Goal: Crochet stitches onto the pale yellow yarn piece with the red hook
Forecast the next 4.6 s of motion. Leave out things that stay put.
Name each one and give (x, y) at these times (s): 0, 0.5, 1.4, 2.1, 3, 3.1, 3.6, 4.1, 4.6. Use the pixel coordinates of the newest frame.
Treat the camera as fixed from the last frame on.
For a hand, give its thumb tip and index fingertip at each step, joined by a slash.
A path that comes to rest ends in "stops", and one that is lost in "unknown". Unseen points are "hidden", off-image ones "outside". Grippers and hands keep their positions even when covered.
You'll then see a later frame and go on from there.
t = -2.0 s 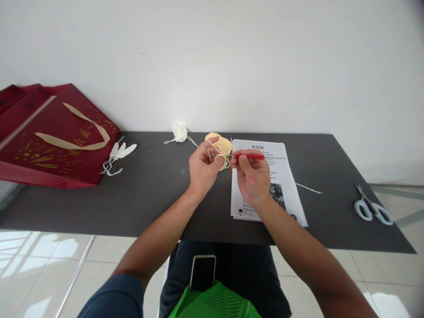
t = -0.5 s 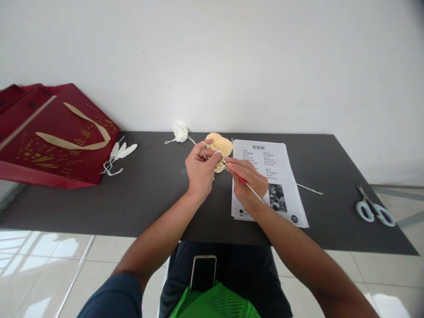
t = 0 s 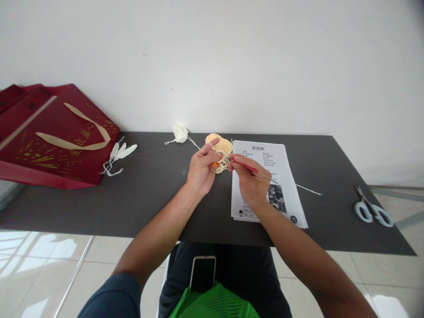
red crochet hook: (246, 166) (253, 163) (249, 152) (248, 155) (243, 169) (245, 158) (253, 153) stops
left hand: (224, 154)/(219, 140) (228, 157)/(219, 140) (229, 157)/(223, 142) (226, 153)/(214, 133) (225, 151)/(217, 138) (226, 152)/(218, 139) (228, 154)/(218, 138) (224, 156)/(218, 139) (223, 160)/(222, 144)
right hand: (232, 165)/(233, 161) (242, 161)/(245, 161) (246, 151)/(246, 151) (243, 153)/(243, 152) (230, 165)/(231, 157) (236, 158)/(237, 153) (245, 154)/(249, 152) (244, 156)/(250, 155) (247, 155)/(251, 155)

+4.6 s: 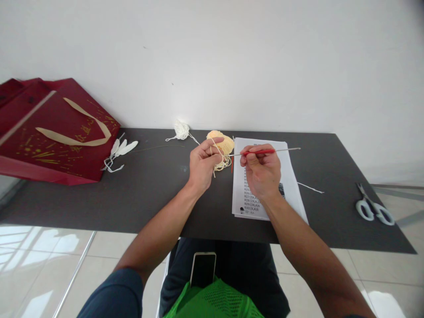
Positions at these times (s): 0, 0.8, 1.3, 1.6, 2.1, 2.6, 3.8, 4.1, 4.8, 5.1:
red crochet hook: (257, 152) (248, 150) (245, 152) (246, 152) (249, 152) (249, 152) (255, 159) (244, 173) (250, 155) (254, 161)
left hand: (225, 157)/(224, 140) (230, 152)/(226, 145) (231, 154)/(223, 138) (230, 154)/(222, 136) (226, 154)/(220, 137) (225, 154)/(220, 137) (224, 154)/(220, 139) (220, 152)/(215, 141) (227, 152)/(224, 138) (228, 155)/(221, 138)
right hand: (249, 152)/(253, 152) (245, 148)/(244, 148) (240, 150)/(241, 150) (241, 150)/(240, 150) (243, 151)/(246, 150) (244, 149)/(246, 149) (243, 157)/(248, 155) (232, 170)/(232, 164) (240, 155)/(242, 151) (242, 159)/(245, 157)

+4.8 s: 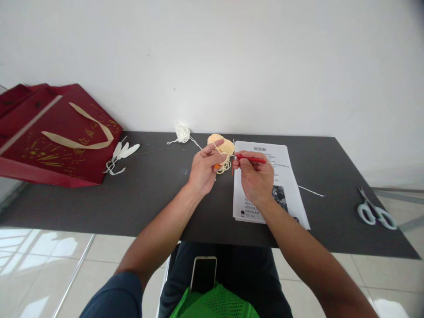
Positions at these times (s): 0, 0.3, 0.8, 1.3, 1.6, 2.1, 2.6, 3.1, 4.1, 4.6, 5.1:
red crochet hook: (250, 159) (254, 164) (260, 157) (250, 154) (249, 155) (250, 158) (242, 168) (249, 155) (253, 156) (248, 156) (246, 155)
left hand: (228, 156)/(225, 141) (229, 158)/(222, 141) (227, 160)/(226, 141) (229, 157)/(227, 153) (229, 157)/(221, 136) (230, 155)/(217, 132) (224, 150)/(218, 138) (230, 156)/(222, 139) (221, 162)/(224, 150) (231, 157)/(228, 147) (231, 156)/(223, 137)
right hand: (240, 158)/(243, 155) (242, 162)/(246, 161) (250, 156)/(256, 156) (246, 153)/(246, 152) (243, 154)/(244, 154) (241, 157)/(243, 153) (231, 165)/(233, 159) (244, 153)/(246, 152) (246, 155)/(251, 156) (243, 154)/(242, 153) (243, 154)/(243, 153)

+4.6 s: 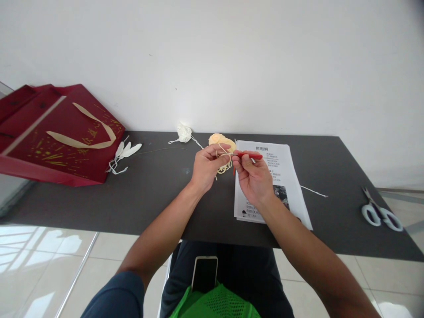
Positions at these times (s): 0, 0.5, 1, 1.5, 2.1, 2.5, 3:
left hand: (232, 157)/(229, 147) (233, 156)/(224, 136) (231, 158)/(224, 139) (231, 157)/(223, 137) stops
right hand: (244, 153)/(244, 152) (244, 153)/(244, 153) (243, 155)/(244, 153) (242, 155)/(244, 152) (245, 155)/(248, 154) (249, 155)/(254, 155) (250, 154)/(253, 154)

